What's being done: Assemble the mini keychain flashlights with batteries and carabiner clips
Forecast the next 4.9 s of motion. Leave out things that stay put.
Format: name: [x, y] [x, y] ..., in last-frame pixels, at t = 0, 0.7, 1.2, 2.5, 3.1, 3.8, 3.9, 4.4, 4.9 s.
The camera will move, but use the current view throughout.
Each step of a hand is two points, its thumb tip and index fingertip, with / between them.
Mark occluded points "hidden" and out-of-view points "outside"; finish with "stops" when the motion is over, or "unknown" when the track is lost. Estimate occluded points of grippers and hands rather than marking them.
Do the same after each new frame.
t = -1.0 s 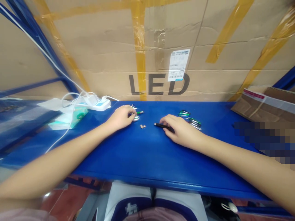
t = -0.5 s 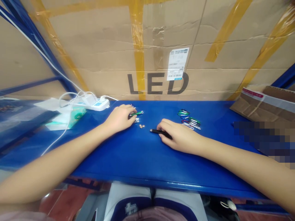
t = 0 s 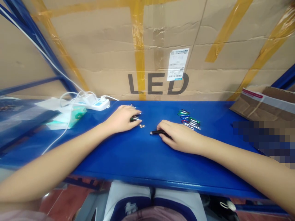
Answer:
black mini flashlight: [158, 132] [163, 125] [160, 127] [158, 128] [157, 130] stops
silver button battery: [141, 125] [140, 126] [137, 123] hidden [153, 122] [153, 121] [153, 124] [155, 126] [156, 130]
left hand: [142, 121]/[143, 113] [141, 126]/[141, 126] [136, 125]/[138, 124] [139, 123]/[138, 123] [152, 124]/[154, 118] [152, 120]/[151, 118] [153, 123]/[152, 122] [155, 130]/[157, 123] [157, 134]/[158, 128]
right hand: [161, 135]/[159, 134] [160, 126]/[157, 125] [158, 129]/[156, 130] [157, 131]/[155, 133] [155, 134]/[155, 136] [154, 134]/[155, 137] [155, 135]/[156, 137] [155, 135]/[157, 137] [154, 137]/[159, 140]

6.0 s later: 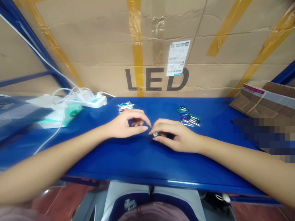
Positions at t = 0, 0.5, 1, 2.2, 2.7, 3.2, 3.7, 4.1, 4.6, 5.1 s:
silver button battery: hidden [140, 125] [140, 125] [155, 131] [155, 131] [156, 131] hidden hidden hidden hidden
left hand: [148, 129]/[150, 127] [141, 125]/[143, 123] [141, 126]/[141, 122] [153, 131]/[152, 127] [154, 134]/[157, 131] [151, 134]/[154, 130] [152, 135]/[156, 132] [141, 122]/[144, 119] [142, 124]/[142, 123] [143, 126]/[143, 124]

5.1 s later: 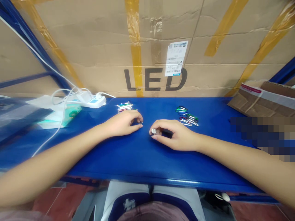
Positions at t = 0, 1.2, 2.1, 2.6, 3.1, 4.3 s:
black mini flashlight: [154, 132] [155, 132] [154, 132] [150, 126] [147, 125] [150, 128]
silver button battery: [142, 124] [147, 126] [153, 129] hidden hidden hidden
left hand: [142, 126]/[141, 124] [148, 124]/[149, 124] [152, 131]/[156, 125] [153, 126]/[152, 123] [152, 126]/[151, 118] [156, 126]/[152, 134]
right hand: [153, 136]/[151, 135] [154, 136]/[151, 135] [153, 135]/[155, 136] [169, 127]/[167, 121] [190, 122]/[187, 121] [158, 128]/[156, 126]

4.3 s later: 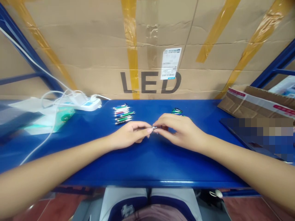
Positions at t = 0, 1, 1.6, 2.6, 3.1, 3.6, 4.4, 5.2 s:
black mini flashlight: [148, 131] [148, 134] [149, 136] [147, 132] [147, 129] [146, 133] [129, 123] [130, 125]
silver flashlight end cap: [154, 128] [154, 134] [154, 136] [155, 132] [153, 128] [154, 134] [136, 123] [136, 123]
left hand: [154, 129]/[150, 136] [155, 132]/[150, 142] [158, 138]/[154, 144] [153, 134]/[156, 136] [152, 126]/[149, 134] [153, 134]/[151, 142] [133, 126]/[134, 123] [132, 117]/[133, 117]
right hand: [156, 130]/[154, 129] [157, 135]/[161, 136] [159, 136]/[159, 141] [151, 134]/[160, 138] [155, 129]/[158, 132] [155, 136]/[161, 143] [169, 119]/[167, 118] [173, 111]/[172, 111]

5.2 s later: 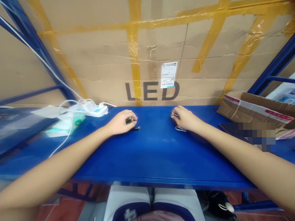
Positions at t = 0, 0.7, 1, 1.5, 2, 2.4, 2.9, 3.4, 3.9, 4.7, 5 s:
black mini flashlight: [134, 129] [134, 129] [134, 128] [136, 126] [144, 129] [145, 129] [147, 132] [147, 131] [149, 133] [146, 130] [145, 130]
silver flashlight end cap: [139, 128] [139, 128] [139, 127] [142, 126] [150, 127] [149, 127] [151, 131] [151, 130] [155, 133] [153, 130] [153, 129]
black carabiner clip: hidden hidden [185, 120] [180, 116] [158, 132] [155, 135] [156, 137] [156, 137] [157, 132] [156, 130] [157, 129]
left hand: [135, 122]/[136, 122] [138, 130]/[136, 129] [138, 129]/[135, 127] [140, 128]/[138, 127] [154, 129]/[148, 135] [152, 130]/[147, 137] [154, 135]/[151, 142] [155, 132]/[152, 141] [158, 136]/[155, 145] [157, 130]/[152, 138] [154, 132]/[153, 131]
right hand: [173, 116]/[173, 116] [162, 128]/[163, 129] [183, 122]/[183, 124] [178, 118]/[178, 119] [157, 135]/[155, 128] [155, 138]/[159, 140] [156, 141]/[161, 142] [155, 139]/[160, 140] [156, 135]/[161, 137] [157, 134]/[162, 137] [160, 129]/[165, 136]

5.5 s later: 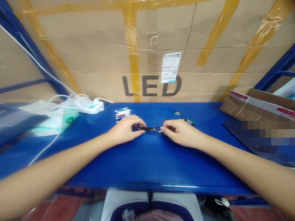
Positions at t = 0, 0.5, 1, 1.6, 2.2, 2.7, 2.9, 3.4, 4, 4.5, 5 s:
black mini flashlight: [147, 129] [170, 114] [162, 121] [161, 126] [156, 116] [158, 118] stops
silver flashlight end cap: [154, 130] [171, 108] [165, 114] hidden hidden [168, 118] stops
black carabiner clip: [159, 130] [174, 107] [169, 113] hidden hidden [171, 117] stops
black mini flashlight: [124, 124] [124, 124] [124, 124] [127, 122] [129, 124] [136, 126] [139, 127] [135, 123] [142, 130] [142, 132] [141, 129]
dark carabiner clip: hidden hidden hidden hidden hidden [178, 114] [181, 114] [169, 108] [152, 131] [151, 138] [150, 136]
left hand: [145, 130]/[146, 128] [130, 124]/[131, 121] [128, 125]/[128, 122] [127, 124]/[126, 122] [135, 124]/[131, 125] [145, 123]/[145, 122] [145, 123]/[146, 123] [146, 122]/[147, 126] [152, 128]/[145, 137] [152, 137]/[145, 143] [154, 131]/[143, 138]
right hand: [161, 128]/[166, 135] [176, 104]/[177, 110] [170, 110]/[170, 117] [168, 126]/[161, 128] [159, 111]/[156, 115] [179, 114]/[174, 113] [182, 116]/[182, 115] [172, 108]/[173, 109] [156, 129]/[157, 132] [152, 143]/[157, 142] [152, 140]/[156, 142]

